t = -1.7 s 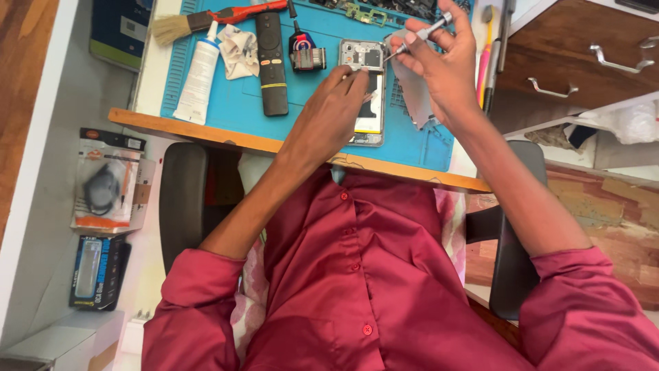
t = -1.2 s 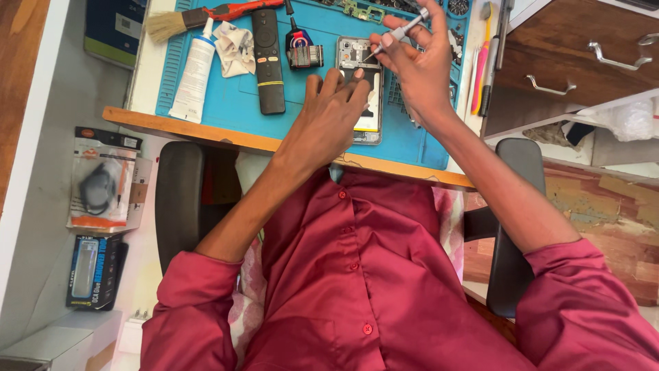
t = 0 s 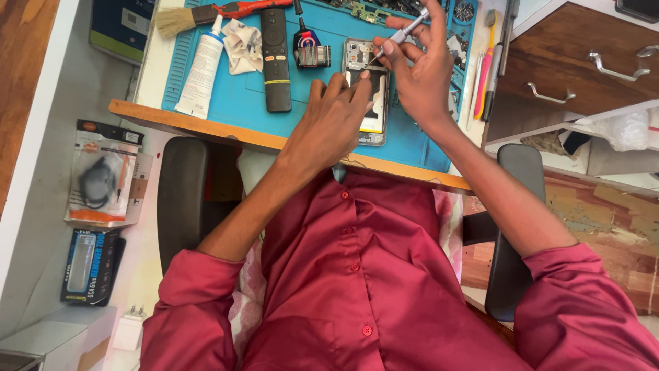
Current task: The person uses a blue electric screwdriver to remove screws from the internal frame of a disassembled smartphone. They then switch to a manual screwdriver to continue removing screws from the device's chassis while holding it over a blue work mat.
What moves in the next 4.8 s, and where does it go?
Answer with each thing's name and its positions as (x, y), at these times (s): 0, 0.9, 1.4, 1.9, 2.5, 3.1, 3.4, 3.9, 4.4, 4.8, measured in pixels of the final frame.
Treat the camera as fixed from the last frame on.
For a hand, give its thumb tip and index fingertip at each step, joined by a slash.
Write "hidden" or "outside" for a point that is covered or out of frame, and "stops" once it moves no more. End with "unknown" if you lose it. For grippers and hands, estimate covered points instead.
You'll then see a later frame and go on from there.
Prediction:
silver-blue precision screwdriver: (399, 36) (374, 37) (375, 40) (375, 38) (375, 39) (394, 28) (382, 50) stops
left hand: (365, 106)/(362, 89) (351, 90)/(351, 77) (351, 92)/(348, 79) (352, 88)/(348, 76) (354, 85)/(352, 78) (353, 94)/(348, 88) stops
right hand: (387, 43)/outside (377, 49)/(366, 7) (377, 47)/(369, 12) (381, 42)/(368, 9) (375, 47)/(369, 8) (386, 40)/outside (379, 64)/(404, 8) (376, 66)/(402, 9) (381, 62)/(409, 8) (379, 66)/(408, 10)

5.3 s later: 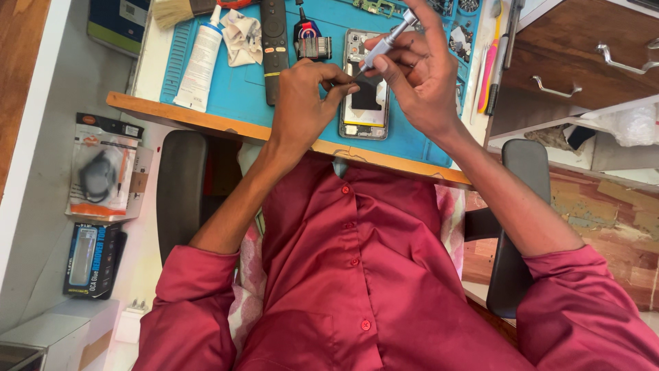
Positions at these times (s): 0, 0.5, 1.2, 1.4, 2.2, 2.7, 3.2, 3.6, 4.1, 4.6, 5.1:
silver-blue precision screwdriver: (384, 46) (393, 16) (380, 23) (380, 22) (360, 28) (356, 28) (358, 19) (351, 21) (359, 16) (382, 14) (368, 33)
left hand: (356, 86)/(353, 80) (351, 87)/(351, 82) (353, 86)/(351, 82) (353, 85)/(350, 82) (352, 85)/(347, 83) (355, 92)/(349, 88) (355, 91)/(347, 87) (350, 90)/(346, 86) (348, 86)/(343, 82) (346, 82)/(340, 76) (346, 78)/(340, 72)
right hand: (380, 60)/(410, 3) (387, 24)/outside (372, 34)/outside (372, 34)/outside (353, 47)/outside (356, 33)/outside (357, 31)/outside (354, 30)/outside (348, 30)/outside (380, 24)/outside (365, 43)/outside

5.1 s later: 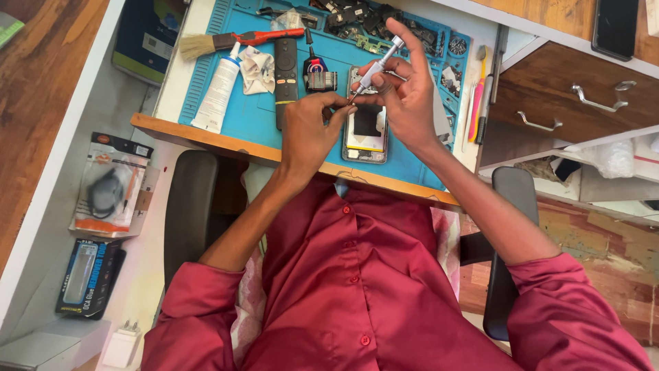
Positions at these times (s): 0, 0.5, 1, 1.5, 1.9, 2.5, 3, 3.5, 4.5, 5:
silver-blue precision screwdriver: (375, 69) (377, 67) (387, 45) (384, 44) (371, 42) (354, 41) (369, 41) (361, 40) (361, 37) (400, 73)
left hand: (354, 106)/(348, 102) (350, 107)/(347, 100) (356, 117)/(347, 115) (354, 117)/(346, 116) (355, 119)/(346, 118) (354, 118)/(347, 116) (355, 118)/(347, 117) (359, 120)/(346, 120) (362, 119)/(347, 116) (359, 114)/(352, 108)
right hand: (373, 77)/(395, 24) (376, 73)/(401, 22) (378, 51)/(419, 8) (374, 50)/(414, 8) (363, 52)/(379, 4) (353, 44)/(344, 10) (362, 47)/(369, 6) (362, 44)/(358, 8) (357, 46)/(362, 1) (402, 74)/(431, 30)

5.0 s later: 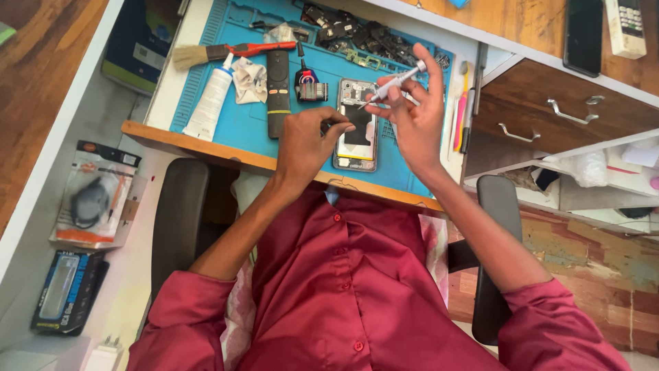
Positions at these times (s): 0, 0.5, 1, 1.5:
silver-blue precision screwdriver: (391, 87) (382, 98) (379, 101) (385, 95)
left hand: (352, 124)/(346, 119) (353, 126)/(350, 119) (352, 126)/(350, 119) (359, 134)/(348, 96)
right hand: (393, 87)/(420, 48) (377, 105)/(407, 60) (374, 110)/(401, 64) (385, 101)/(416, 59)

